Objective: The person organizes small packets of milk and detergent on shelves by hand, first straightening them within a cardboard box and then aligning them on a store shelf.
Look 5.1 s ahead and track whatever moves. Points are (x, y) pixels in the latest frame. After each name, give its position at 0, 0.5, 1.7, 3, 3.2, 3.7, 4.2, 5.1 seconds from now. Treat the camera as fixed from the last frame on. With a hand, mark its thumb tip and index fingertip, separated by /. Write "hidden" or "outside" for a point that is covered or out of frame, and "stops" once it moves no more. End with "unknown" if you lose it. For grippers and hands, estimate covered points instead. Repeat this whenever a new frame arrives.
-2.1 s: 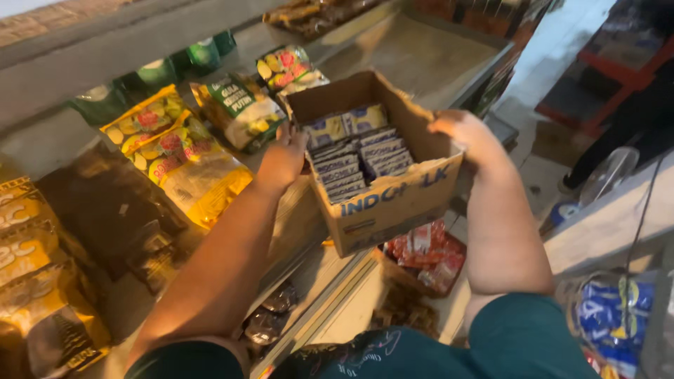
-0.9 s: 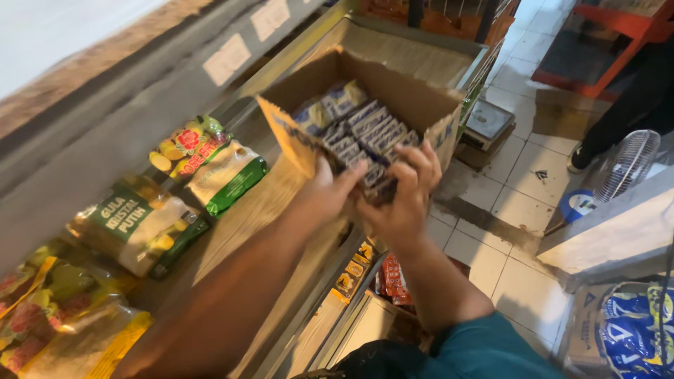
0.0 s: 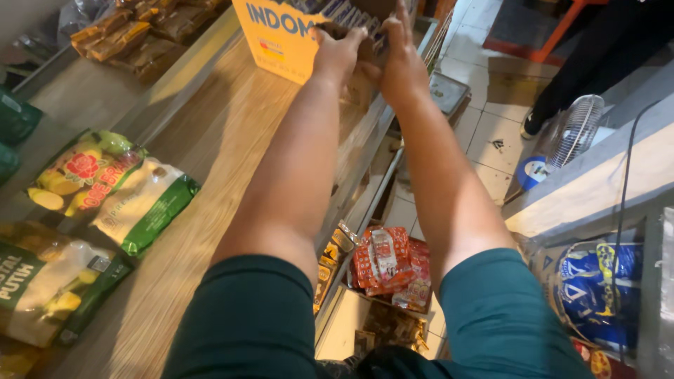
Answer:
brown and gold Setia Bali packet: hidden hidden hidden (147, 275) (147, 275) (101, 223) outside outside
left hand: (359, 29)/(313, 29) (411, 88)/(385, 56) (268, 337)/(270, 315) (221, 350)/(197, 318) (208, 341)/(180, 306) (179, 309)/(152, 276) (89, 235)/(125, 220) (184, 247)/(121, 224)

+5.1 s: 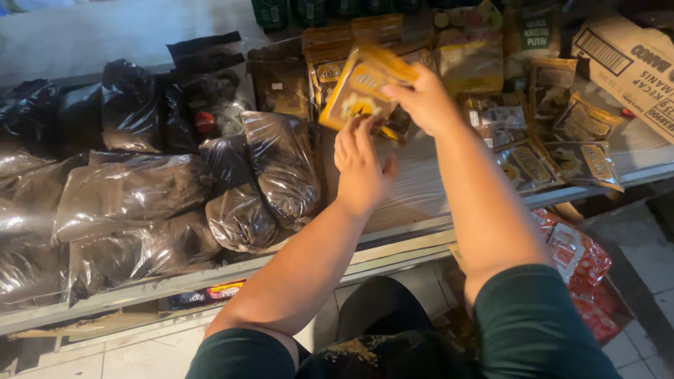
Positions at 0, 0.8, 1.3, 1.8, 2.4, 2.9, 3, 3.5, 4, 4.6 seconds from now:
brown and gold Setia Bali packet: (363, 89) (341, 82) (377, 132) (377, 132) (383, 118) (353, 104) (349, 101) (341, 103) (333, 100) (334, 113)
brown and gold Setia Bali packet: (396, 124) (396, 124) (392, 52) (352, 78) (352, 78) (388, 97) (382, 93) (378, 91) (378, 84) (377, 106)
brown and gold Setia Bali packet: (523, 166) (494, 154) (536, 135) (455, 173) (508, 179) stops
left hand: (389, 160)/(361, 121) (375, 146)/(356, 132) (397, 122)/(392, 94) (392, 168)/(377, 132) (386, 175)/(359, 150) (376, 173)/(348, 134) (375, 170)/(351, 132) (372, 162)/(353, 127) (372, 157)/(362, 125) (377, 160)/(358, 127)
right hand: (389, 89)/(398, 68) (467, 131)/(482, 111) (478, 133)/(485, 119) (440, 158)/(452, 143) (405, 106)/(448, 61) (379, 123)/(396, 96) (378, 118)/(402, 89) (375, 116)/(392, 97) (389, 100)/(402, 84) (502, 78)/(514, 64)

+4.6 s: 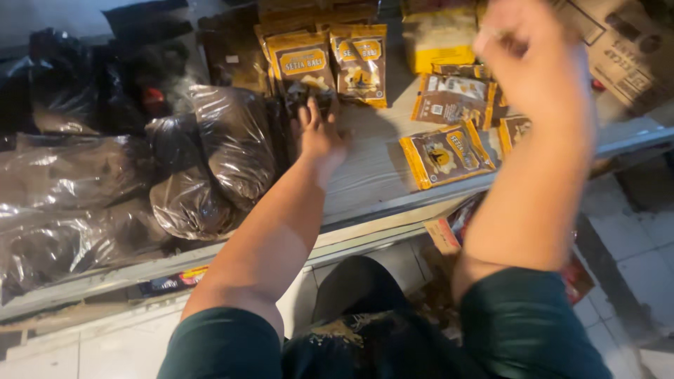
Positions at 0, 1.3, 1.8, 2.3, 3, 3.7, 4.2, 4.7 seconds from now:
brown and gold Setia Bali packet: (302, 72) (307, 116) (268, 72) stops
brown and gold Setia Bali packet: (447, 154) (318, 147) (297, 107) (297, 104) (277, 103) stops
brown and gold Setia Bali packet: (455, 100) (455, 100) (455, 100) (402, 111) (347, 95) (333, 87) (340, 95) (340, 95)
brown and gold Setia Bali packet: (461, 72) (461, 72) (461, 72) (461, 72) (461, 72) (461, 72) (409, 98) (416, 113)
left hand: (354, 135)/(336, 100) (358, 189)/(337, 155) (353, 167)/(327, 133) (350, 173)/(330, 133) (342, 174)/(338, 135) (355, 159)/(335, 126) (358, 159)/(335, 122) (358, 165)/(343, 130)
right hand: (478, 51)/(491, 37) (348, 142)/(327, 129) (443, 134)/(460, 85) (436, 87)/(438, 81) (367, 133)/(367, 117) (363, 132)/(358, 119) (404, 125)/(417, 117) (421, 113)/(433, 104)

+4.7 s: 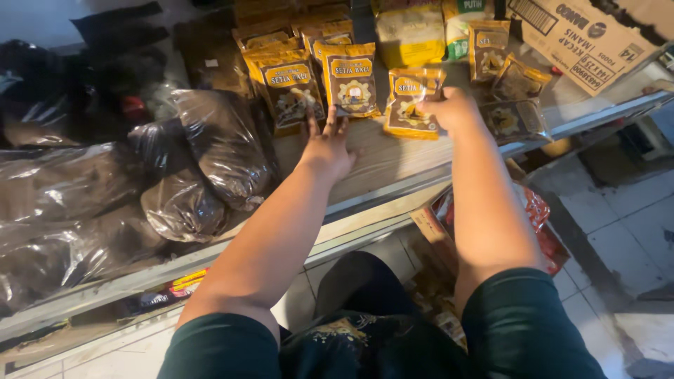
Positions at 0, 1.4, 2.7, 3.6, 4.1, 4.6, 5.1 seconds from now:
brown and gold Setia Bali packet: (414, 102) (299, 99) stops
brown and gold Setia Bali packet: (516, 121) (486, 118) (347, 107) (354, 100) stops
brown and gold Setia Bali packet: (519, 80) (519, 80) (519, 80) (400, 129) (386, 118) (318, 115) (352, 127)
brown and gold Setia Bali packet: (488, 49) (488, 49) (488, 49) (488, 49) (488, 49) (488, 49) (522, 65)
left hand: (357, 152)/(342, 119) (355, 195)/(330, 171) (343, 194)/(321, 174) (345, 187)/(319, 162) (347, 185)/(333, 154) (356, 196)/(332, 167) (361, 211)/(347, 172)
right hand: (416, 105)/(427, 96) (509, 118)/(521, 97) (365, 150)/(354, 126) (428, 133)/(436, 119) (402, 133)/(403, 130) (357, 141)/(357, 127) (470, 105)/(500, 82)

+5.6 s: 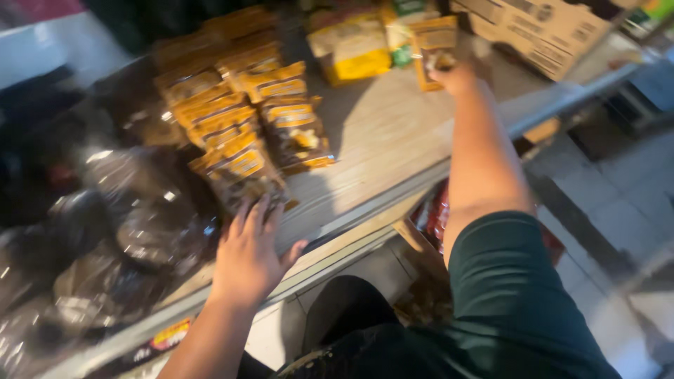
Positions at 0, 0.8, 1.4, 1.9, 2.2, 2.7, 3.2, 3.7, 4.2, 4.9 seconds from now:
brown and gold Setia Bali packet: (244, 176) (225, 203) stops
brown and gold Setia Bali packet: (436, 53) (287, 145) (304, 156) (285, 170) (299, 212) stops
cardboard box of detergent packets: (437, 221) (437, 221) (437, 221) (437, 221) (437, 221) (437, 221) (437, 221) (545, 276) (519, 269) (340, 254)
left hand: (303, 243)/(277, 201) (284, 231)/(248, 205) (290, 230)/(256, 198) (279, 239)/(252, 210) (300, 272)/(273, 237) (338, 324)/(302, 275) (409, 339)/(419, 319) (451, 255)/(442, 245) (408, 277)/(403, 272) (272, 336)/(272, 344)
right hand: (430, 70)/(465, 51) (306, 163)/(316, 119) (310, 159)/(321, 120) (301, 177)/(307, 137) (342, 247)/(333, 236) (395, 306)/(397, 283) (548, 339)/(568, 360) (568, 356)/(563, 365) (565, 338)/(561, 340) (421, 246)/(425, 246)

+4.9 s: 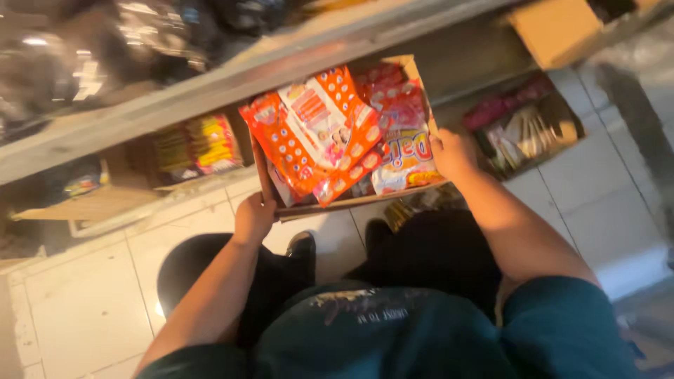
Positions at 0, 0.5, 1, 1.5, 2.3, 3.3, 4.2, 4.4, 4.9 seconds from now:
cardboard box of detergent packets: (342, 137) (336, 147) (334, 139) (332, 124) (316, 132) (262, 111) stops
orange Daia detergent packet: (314, 126) (314, 126) (314, 126) (314, 126) (292, 129) (322, 173) (297, 124) (297, 125) (302, 119)
left hand: (270, 201)/(270, 208) (274, 205)/(275, 209) (268, 187)/(268, 189) (262, 165)/(260, 161) (273, 163)/(238, 145) (293, 162)/(299, 165) (271, 118)/(265, 129) (273, 119)/(260, 129) (279, 121)/(258, 129)
right hand: (430, 144)/(435, 145) (420, 139)/(426, 142) (416, 125)/(422, 130) (414, 107)/(421, 114) (312, 122)/(296, 104) (327, 160)/(322, 157) (289, 95)/(292, 93) (297, 103)/(299, 102) (316, 108)/(311, 111)

